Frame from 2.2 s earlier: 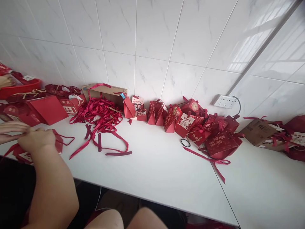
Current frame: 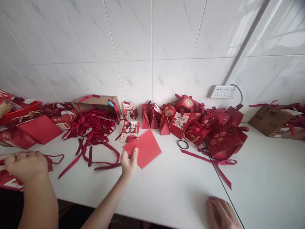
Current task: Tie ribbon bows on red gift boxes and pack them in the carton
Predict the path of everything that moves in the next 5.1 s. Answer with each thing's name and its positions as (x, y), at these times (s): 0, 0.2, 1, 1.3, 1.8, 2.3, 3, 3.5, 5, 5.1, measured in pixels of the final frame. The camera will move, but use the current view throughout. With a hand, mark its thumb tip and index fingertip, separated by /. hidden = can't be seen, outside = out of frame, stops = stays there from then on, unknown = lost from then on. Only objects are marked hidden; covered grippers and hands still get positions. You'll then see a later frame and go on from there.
red gift box with window: (144, 149) (173, 179) (193, 191) (193, 189) (192, 188) outside outside outside hidden hidden
left hand: (136, 148)/(135, 148) (169, 182)/(166, 170) (198, 170)/(195, 174) (197, 169)/(194, 175) (195, 174)/(192, 174) (214, 190)/(214, 198) (215, 198)/(216, 203) (214, 197)/(211, 181) outside outside
right hand: (208, 205)/(207, 203) (208, 208)/(205, 198) (203, 181)/(200, 178) (202, 178)/(200, 180) (203, 176)/(200, 177) (232, 201)/(230, 206) (241, 211)/(232, 212) (257, 204)/(244, 197) unknown

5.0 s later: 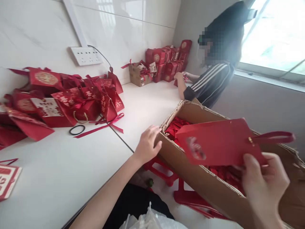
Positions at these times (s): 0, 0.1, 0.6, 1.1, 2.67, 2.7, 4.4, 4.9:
red gift box with window: (220, 142) (229, 140) (255, 165) (223, 179) (227, 188) (227, 188) hidden hidden
left hand: (160, 141)/(161, 129) (169, 147)/(172, 135) (169, 145)/(169, 142) (168, 145)/(169, 141) (170, 146)/(170, 141) unknown
right hand: (238, 151)/(241, 155) (247, 150)/(251, 154) (270, 161)/(275, 166) (226, 174)/(230, 177) (244, 198)/(250, 200) (243, 197)/(248, 199) unknown

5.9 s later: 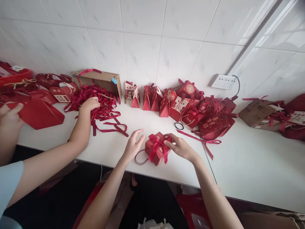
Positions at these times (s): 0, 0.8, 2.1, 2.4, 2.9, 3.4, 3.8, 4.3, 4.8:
red gift box with ribbon bow: (157, 148) (167, 157) (174, 155) (176, 154) (175, 156) (174, 156) stops
left hand: (146, 136)/(146, 131) (164, 161)/(166, 139) (172, 148)/(173, 149) (173, 149)/(172, 149) (175, 151)/(174, 151) (175, 152)/(175, 152) (168, 145)/(164, 140) (164, 145)/(158, 153) (163, 145)/(160, 153)
right hand: (165, 140)/(163, 138) (182, 157)/(184, 163) (180, 167)/(180, 182) (172, 172)/(170, 188) (180, 183)/(180, 198) (204, 172)/(192, 163) (182, 147)/(184, 154) (181, 147)/(184, 156) (183, 147)/(187, 159)

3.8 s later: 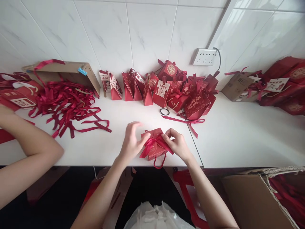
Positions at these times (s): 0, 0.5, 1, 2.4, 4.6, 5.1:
red gift box with ribbon bow: (155, 144) (154, 144) (154, 143) (170, 146) hidden hidden
left hand: (148, 135)/(145, 130) (145, 135)/(140, 144) (144, 135)/(141, 144) (161, 150)/(161, 154) (161, 130)/(163, 123) (111, 84)/(106, 84)
right hand: (163, 134)/(166, 140) (163, 134)/(167, 142) (164, 134)/(170, 144) (169, 158)/(195, 129) unknown

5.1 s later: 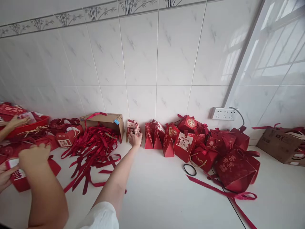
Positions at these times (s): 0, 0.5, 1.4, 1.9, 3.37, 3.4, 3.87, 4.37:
wedding couple gift box with cream flap: (137, 132) (152, 181) outside outside outside outside hidden hidden
left hand: (138, 132)/(134, 131) (133, 171)/(135, 169) (205, 221)/(206, 220) outside/(213, 217) outside outside outside outside

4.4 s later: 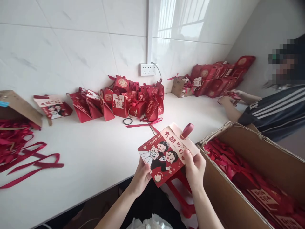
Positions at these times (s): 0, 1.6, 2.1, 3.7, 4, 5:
wedding couple gift box with cream flap: (166, 155) outside (275, 145) hidden hidden hidden
left hand: (149, 161)/(153, 147) (207, 174)/(212, 172) (271, 148)/(258, 142) unknown
right hand: (184, 148)/(182, 142) outside outside unknown

